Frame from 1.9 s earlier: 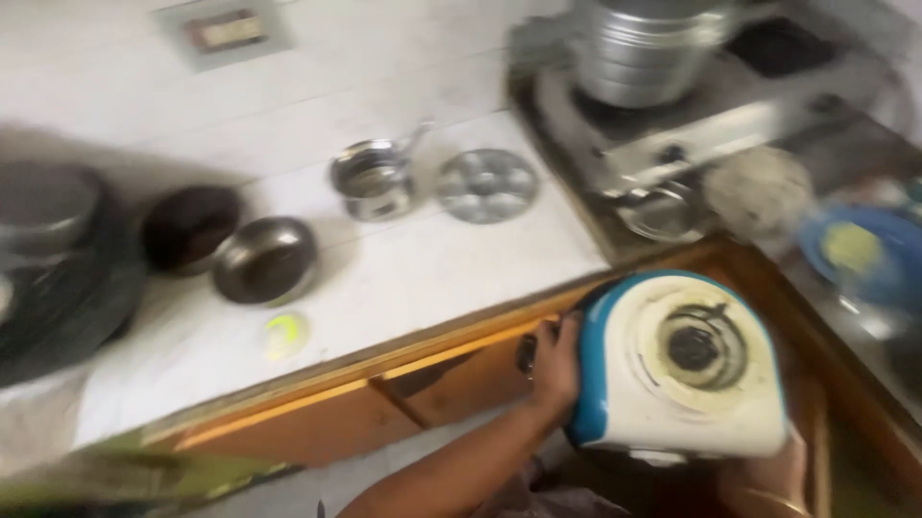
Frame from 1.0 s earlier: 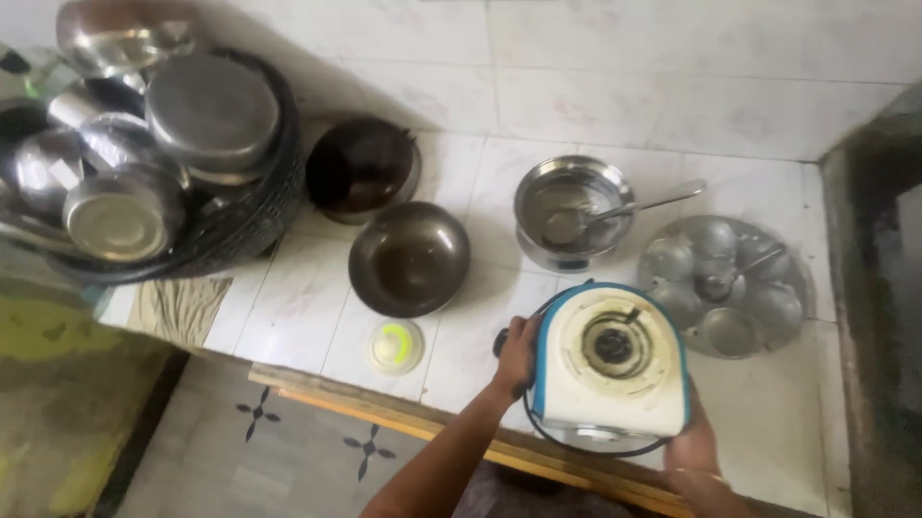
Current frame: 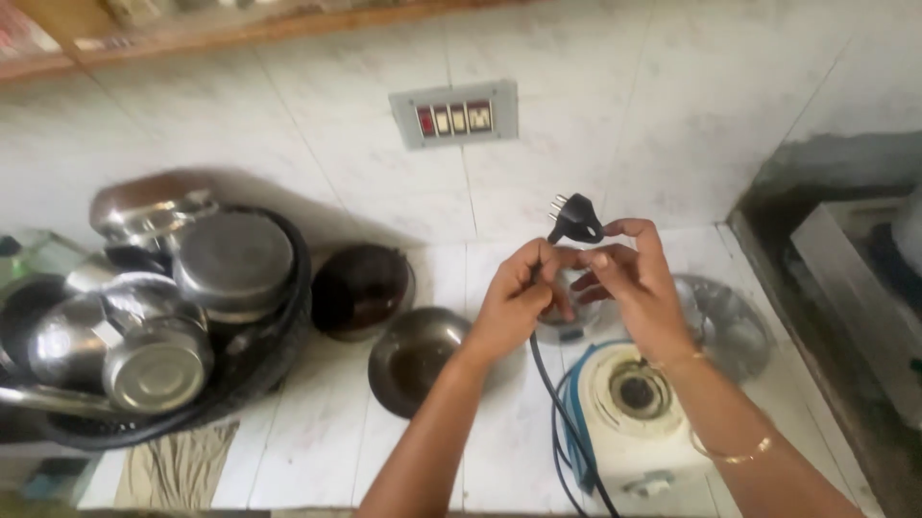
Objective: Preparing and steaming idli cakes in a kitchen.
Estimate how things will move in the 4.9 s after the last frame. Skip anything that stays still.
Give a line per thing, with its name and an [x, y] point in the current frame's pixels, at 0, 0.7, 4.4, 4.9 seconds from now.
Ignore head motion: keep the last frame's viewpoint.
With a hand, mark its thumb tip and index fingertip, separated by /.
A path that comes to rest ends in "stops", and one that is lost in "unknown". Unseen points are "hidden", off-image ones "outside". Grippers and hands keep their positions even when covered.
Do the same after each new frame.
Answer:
black power plug with cord: [576, 219] [516, 111] hidden hidden
left hand: [547, 295]/[547, 280] [513, 356]/[506, 299] outside outside
right hand: [593, 266]/[602, 237] [502, 132]/[510, 130] unknown

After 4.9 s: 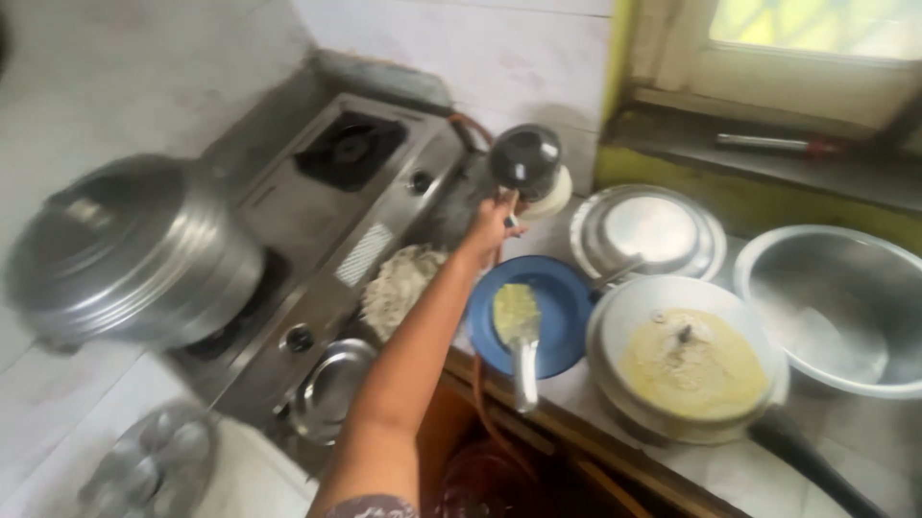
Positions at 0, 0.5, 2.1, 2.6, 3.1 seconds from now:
small steel mixer jar: [530, 176] [332, 478] [254, 512] [291, 482] hidden
clear dark-rimmed mixer jar lid: [524, 154] outside [350, 401] [360, 398] [360, 398]
left hand: [509, 196]/[519, 204] outside outside outside outside

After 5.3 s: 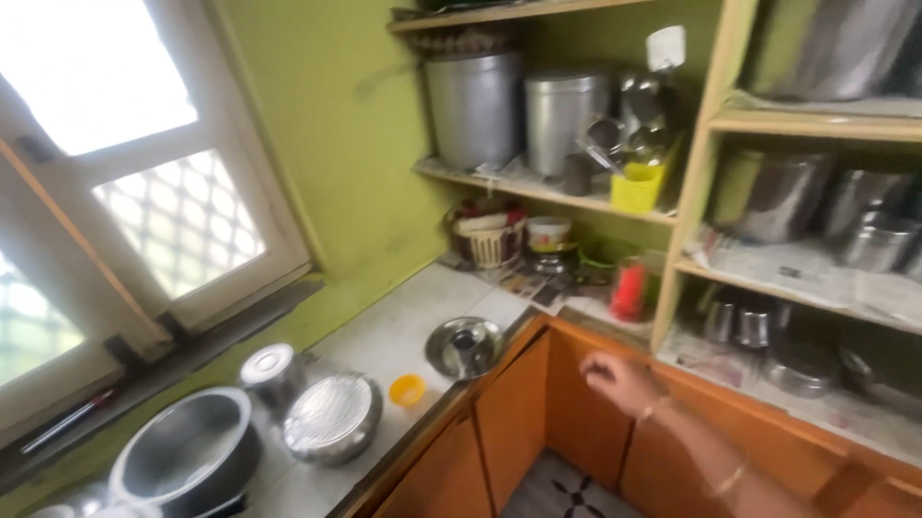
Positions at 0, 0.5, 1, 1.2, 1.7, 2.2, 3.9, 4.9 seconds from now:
large steel canister: [828, 43] [828, 43] outside outside outside outside [500, 446] outside
round steel canister lid: hidden outside outside outside outside outside [497, 418] outside
right hand: [587, 377]/[583, 370] [789, 50]/[790, 43] outside outside outside outside [611, 416]/[594, 430] [315, 442]/[289, 455]

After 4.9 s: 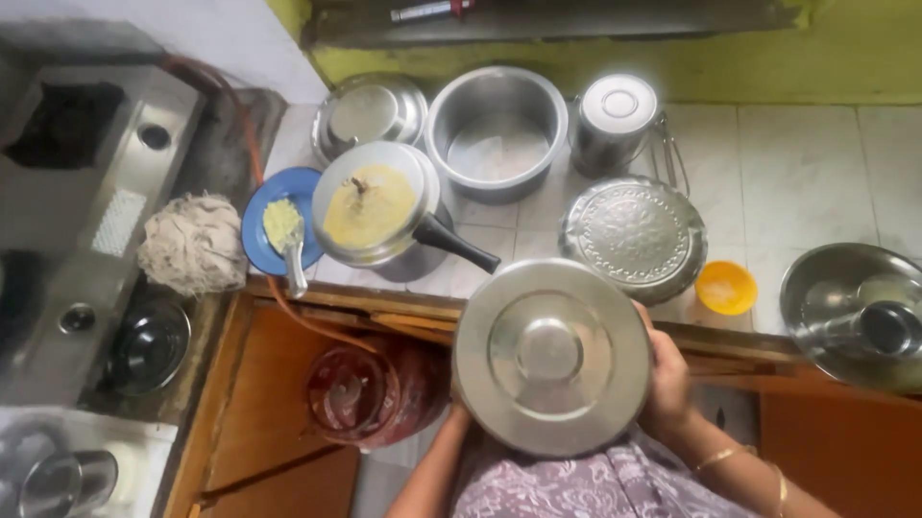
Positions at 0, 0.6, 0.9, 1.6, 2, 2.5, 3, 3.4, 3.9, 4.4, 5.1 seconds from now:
large steel canister: [552, 367] [557, 353] [551, 346] [543, 327] [570, 315] [570, 317] [568, 332] [563, 326] [553, 330] [567, 324] [620, 270]
round steel canister lid: [550, 355] [557, 333] [549, 337] [533, 360] [697, 477] [788, 367] [883, 254] [804, 187] [782, 171] [788, 176] [788, 176]
clear plastic bag of yellow dal: hidden hidden hidden [505, 293] [505, 293] [569, 324] [590, 323] [588, 310] [585, 306] [590, 304] [626, 254]
steel bowl with embossed cover: [632, 237] [632, 237] [632, 237] [632, 237] [632, 237] [632, 237] [632, 237] [632, 237] [632, 237] [662, 220] [699, 182]
left hand: [486, 347]/[495, 332] [480, 327]/[488, 316] [453, 298]/[482, 273] [463, 284]/[490, 259] [488, 285]/[476, 253] [550, 318]/[534, 284] [546, 317]/[535, 296] [543, 318]/[527, 301] [538, 313]/[524, 300] [544, 311]/[532, 295] [590, 240]/[574, 225]
right hand: [648, 330]/[613, 305] [574, 243]/[572, 237] [502, 240]/[536, 245] [537, 297]/[577, 304] outside/[845, 502] unknown

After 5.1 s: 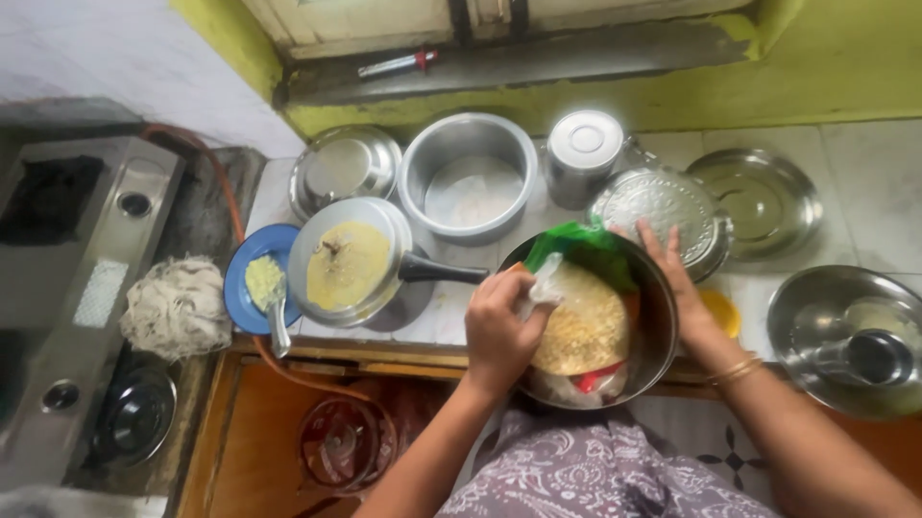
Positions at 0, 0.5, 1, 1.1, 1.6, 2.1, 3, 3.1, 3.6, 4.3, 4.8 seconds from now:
clear plastic bag of yellow dal: [579, 322] [573, 329] [545, 350] [544, 352] [542, 358] [553, 358] [543, 361] [548, 355] [553, 353] [564, 352] [570, 357]
steel bowl with embossed cover: [663, 219] [656, 254] stops
left hand: [549, 299]/[532, 283] [554, 302]/[528, 266] [518, 311]/[534, 262] [521, 300]/[537, 263] [547, 286]/[549, 272] [543, 291]/[544, 281] [543, 286]/[535, 281] [542, 283]/[534, 278] [526, 292]/[524, 255] [552, 292]/[537, 275] [536, 297]/[533, 275]
right hand: [614, 293]/[598, 248] [620, 280]/[625, 269] [554, 297]/[564, 291] [555, 296]/[567, 290] [557, 298]/[557, 292] [557, 294]/[559, 286] [553, 285]/[556, 285] [559, 281]/[555, 283] [556, 293]/[568, 279] [576, 279]/[577, 275] [595, 269]/[592, 263]

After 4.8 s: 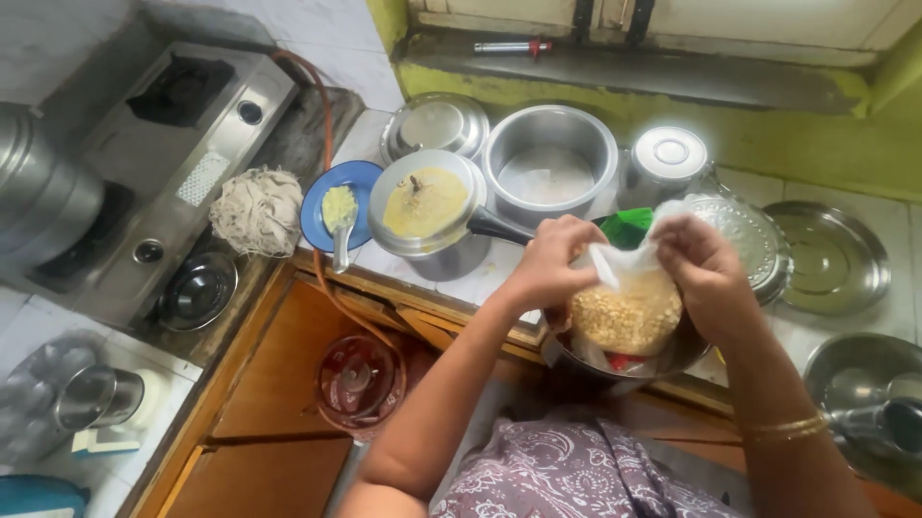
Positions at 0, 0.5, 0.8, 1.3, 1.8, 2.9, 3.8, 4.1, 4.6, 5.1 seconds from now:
clear plastic bag of yellow dal: [625, 305] [625, 312] [622, 303] [620, 302] [634, 290] outside outside outside outside outside
left hand: [598, 262]/[599, 244] [614, 266]/[611, 232] [616, 275]/[597, 254] [596, 262]/[595, 248] [639, 214]/[655, 200] outside/[75, 498] outside outside outside [9, 457]/[7, 467]
right hand: [659, 248]/[658, 241] [631, 267]/[635, 206] [653, 234]/[665, 186] [694, 201]/[688, 203] [699, 248]/[760, 179] [340, 472]/[317, 483] [95, 509]/outside [53, 491]/outside [22, 497]/outside [30, 501]/outside

